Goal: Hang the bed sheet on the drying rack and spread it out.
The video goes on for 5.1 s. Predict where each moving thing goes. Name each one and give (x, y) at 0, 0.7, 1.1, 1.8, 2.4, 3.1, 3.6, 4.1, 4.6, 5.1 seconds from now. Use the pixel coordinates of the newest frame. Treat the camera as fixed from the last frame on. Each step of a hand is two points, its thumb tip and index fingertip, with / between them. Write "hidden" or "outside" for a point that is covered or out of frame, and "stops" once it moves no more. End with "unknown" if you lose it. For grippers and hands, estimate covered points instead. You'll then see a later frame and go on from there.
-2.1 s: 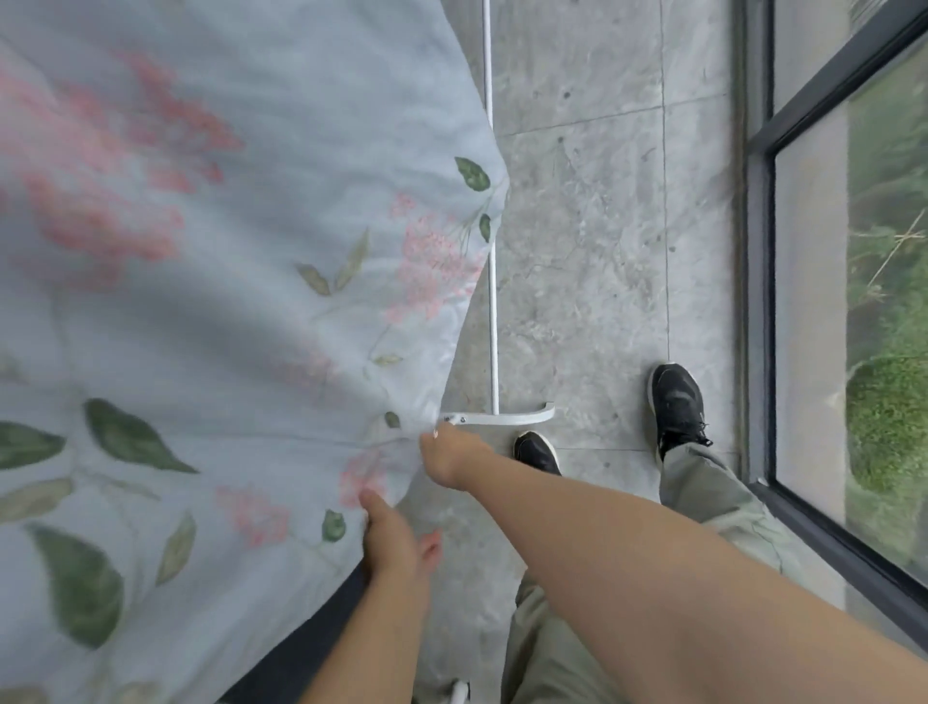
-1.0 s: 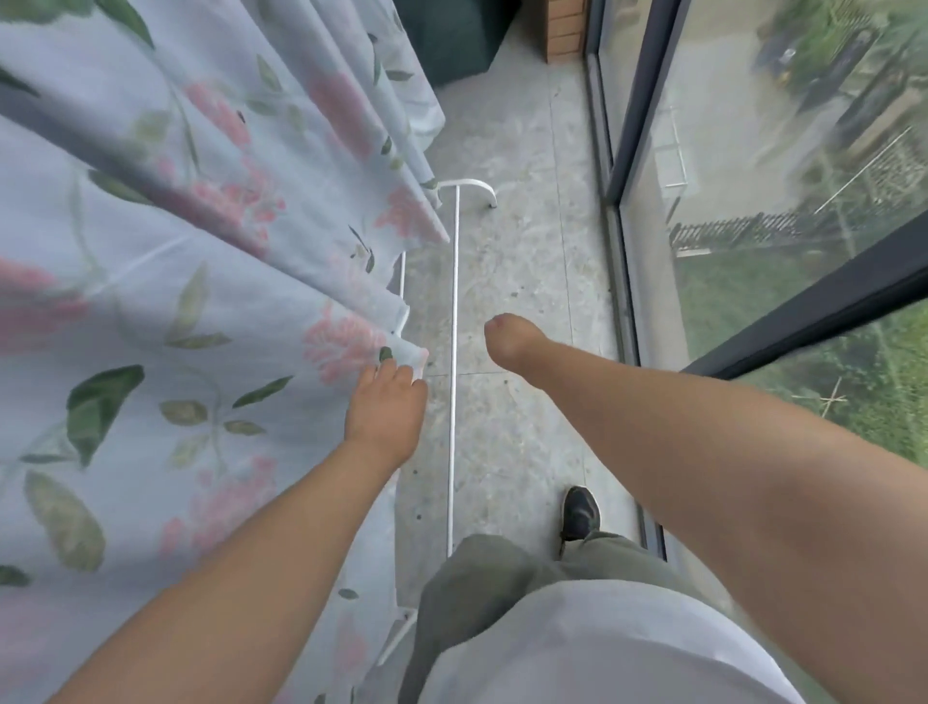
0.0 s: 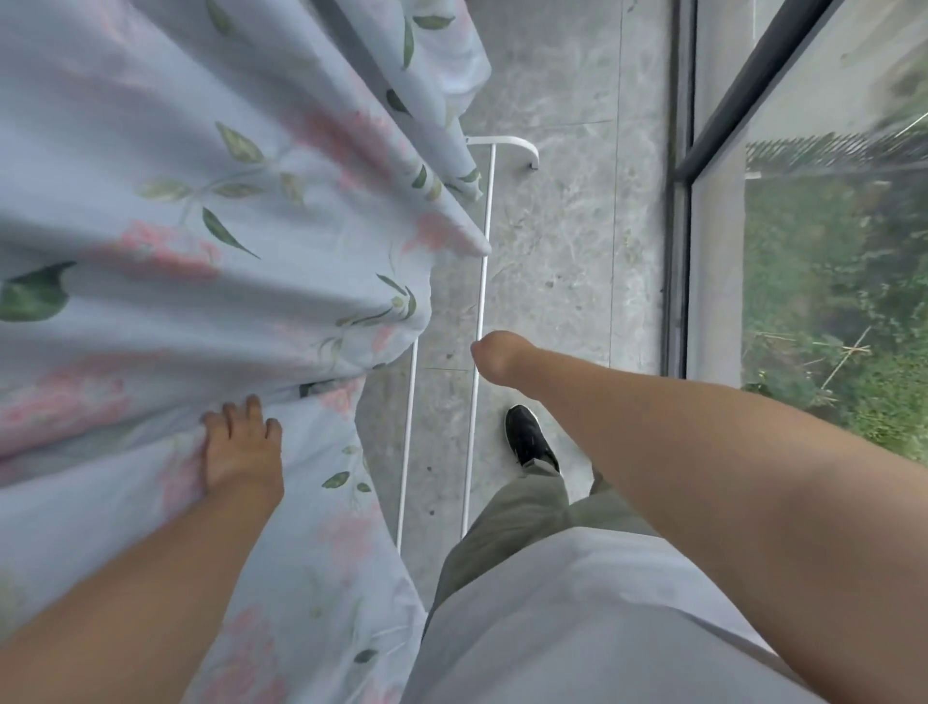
pale blue floral bed sheet: (203, 319) (271, 370) (306, 376) (323, 316) (301, 122) (296, 15) (297, 3) (269, 54) (280, 45) (268, 42)
left hand: (267, 450)/(265, 410) (398, 442)/(360, 425) (401, 488)/(421, 479) (441, 493)/(435, 484) (462, 183)/(475, 141) (425, 113)/(442, 64) (376, 111)/(380, 94) (331, 176)/(333, 191) (341, 152)/(352, 151) (380, 141)/(380, 140)
right hand: (486, 349)/(486, 358) (447, 356)/(444, 372) (441, 347)/(437, 353) (445, 316)/(450, 323) (498, 168)/(502, 161) (453, 13)/outside (438, 18)/(436, 11) (394, 101)/(381, 94) (432, 112)/(422, 92) (483, 87)/(476, 72)

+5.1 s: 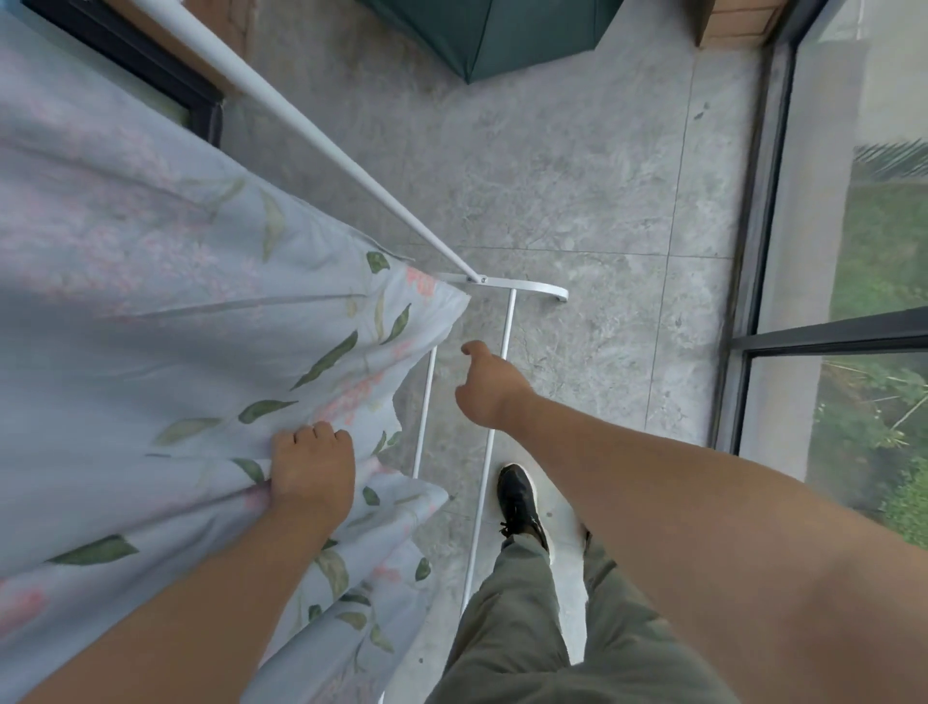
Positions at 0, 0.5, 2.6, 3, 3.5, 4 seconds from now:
pale blue floral bed sheet: (188, 370) (93, 291) outside outside (229, 474) (337, 479)
left hand: (331, 465)/(335, 449) (407, 348)/(414, 322) (261, 95)/(267, 137) (244, 195)/(250, 246) (302, 215)/(322, 248) (344, 210)/(369, 228)
right hand: (470, 387)/(468, 342) (550, 217)/(546, 242) (143, 9)/outside (111, 130)/(147, 149) (215, 214)/(242, 222) (252, 241)/(273, 238)

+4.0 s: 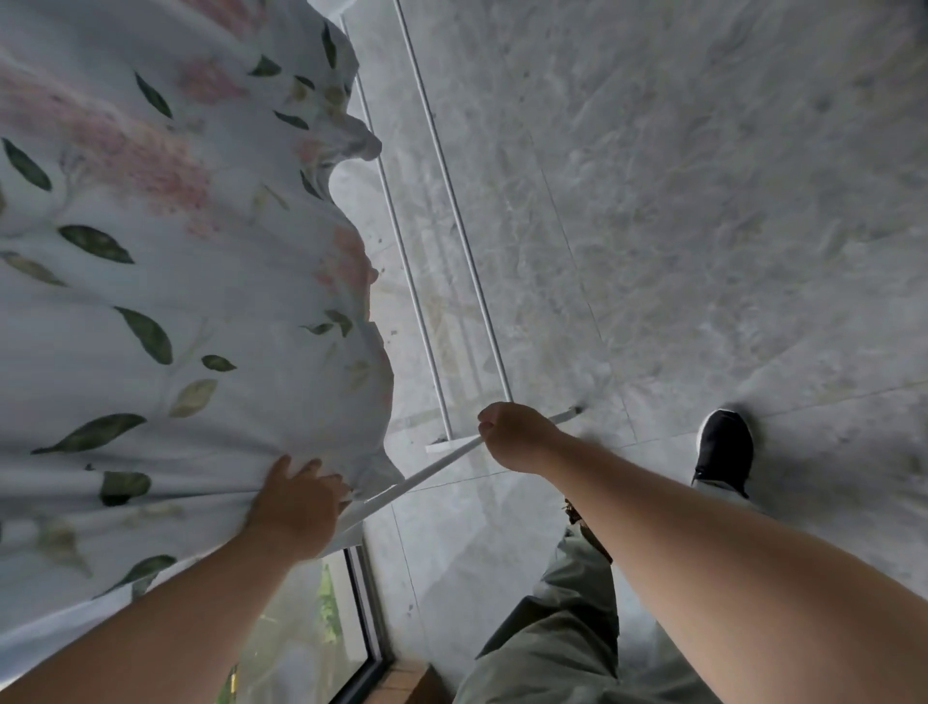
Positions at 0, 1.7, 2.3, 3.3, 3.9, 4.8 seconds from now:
pale blue floral bed sheet: (174, 305) (284, 313) (224, 275) hidden hidden hidden
left hand: (339, 494)/(351, 480) (371, 374)/(409, 399) (362, 329)/(393, 345) unknown
right hand: (501, 427)/(493, 436) (366, 241)/(380, 245) (344, 219)/(353, 234) unknown

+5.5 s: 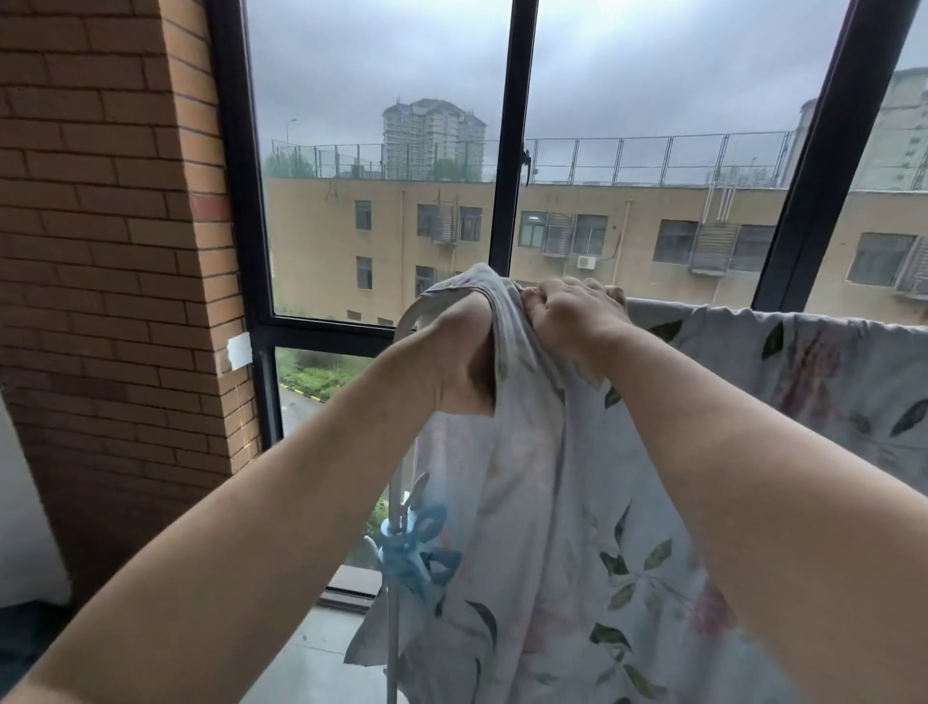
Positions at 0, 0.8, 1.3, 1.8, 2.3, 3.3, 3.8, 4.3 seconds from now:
pale blue floral bed sheet: (594, 501) (588, 497) (565, 477) (522, 464) (510, 477) (528, 483) (547, 479) (537, 480)
left hand: (526, 305)/(563, 330) (408, 263)/(438, 298) (386, 291)/(412, 286) (303, 281)/(311, 267) (271, 265)/(269, 249) (262, 285)/(284, 280) (295, 284)/(288, 299) (233, 290)/(232, 306)
right hand: (529, 285)/(539, 297) (517, 285)/(539, 298) (482, 274)/(508, 287) (423, 271)/(453, 283) (435, 261)/(450, 285) (513, 267)/(512, 301) (560, 255)/(570, 297) (572, 274)/(581, 305)

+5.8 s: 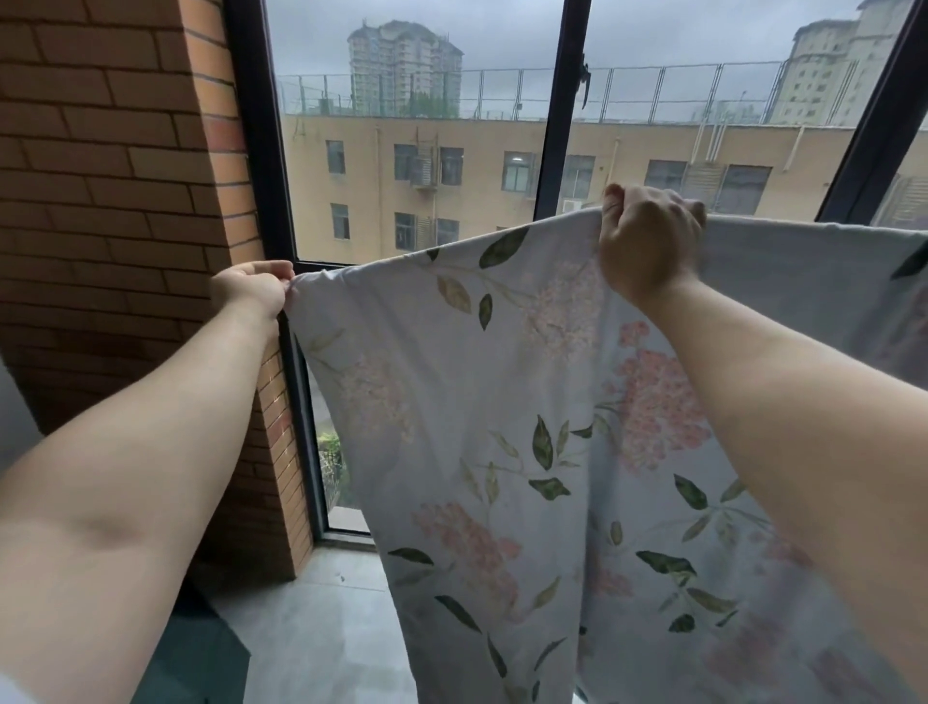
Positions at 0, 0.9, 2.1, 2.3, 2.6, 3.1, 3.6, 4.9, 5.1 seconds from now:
pale blue floral bed sheet: (624, 435) (773, 461) outside outside outside outside outside outside outside
left hand: (289, 283)/(292, 268) (683, 218)/(677, 203) outside/(876, 256) outside/(871, 255) (927, 220)/(849, 253) outside/(855, 242) outside outside outside
right hand: (619, 181)/(619, 215) (816, 230)/(798, 229) outside outside outside outside outside outside outside

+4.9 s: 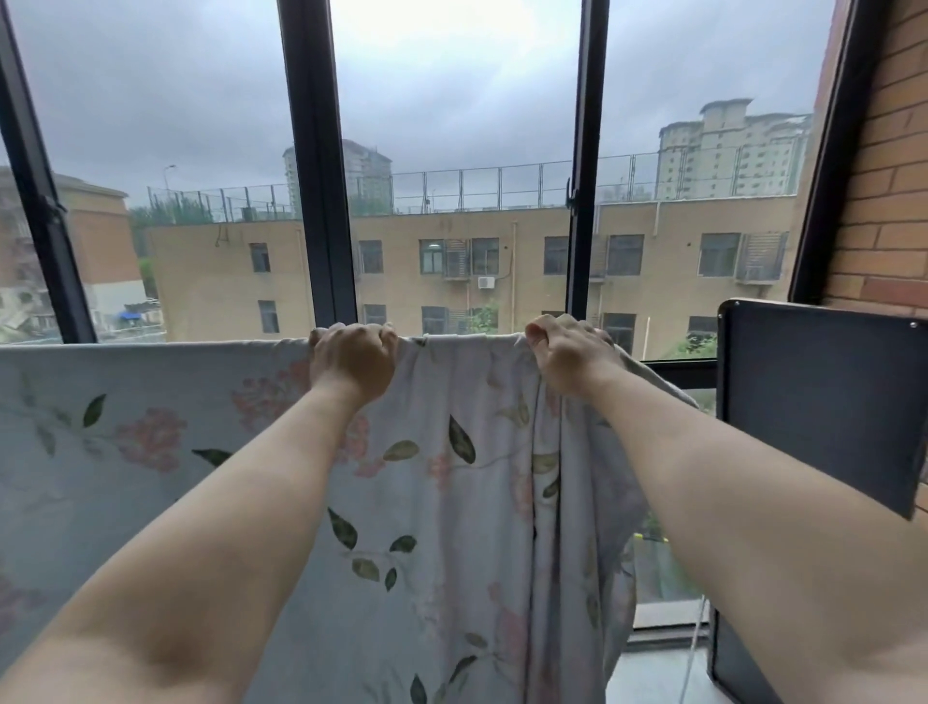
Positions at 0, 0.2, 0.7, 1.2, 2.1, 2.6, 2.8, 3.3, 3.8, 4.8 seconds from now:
pale blue floral bed sheet: (362, 508) (378, 516) (419, 518) (476, 513) (648, 496) (687, 515) (678, 526) (684, 536) (627, 526) (629, 527)
left hand: (383, 321)/(378, 354) (448, 318)/(440, 338) (485, 326)/(468, 347) (520, 314)/(503, 336) (723, 308)/(701, 321) (775, 371)/(764, 339) (789, 404)/(758, 345) (786, 370)/(772, 383) (724, 341)/(756, 349) (733, 298)/(734, 326)
right hand: (532, 325)/(530, 329) (536, 321)/(541, 320) (628, 388)/(616, 389) (698, 364)/(693, 370) (904, 331)/(900, 339) outside (927, 358)/(927, 373) (875, 406)/(857, 393) (729, 479)/(727, 474) (820, 377)/(824, 385)

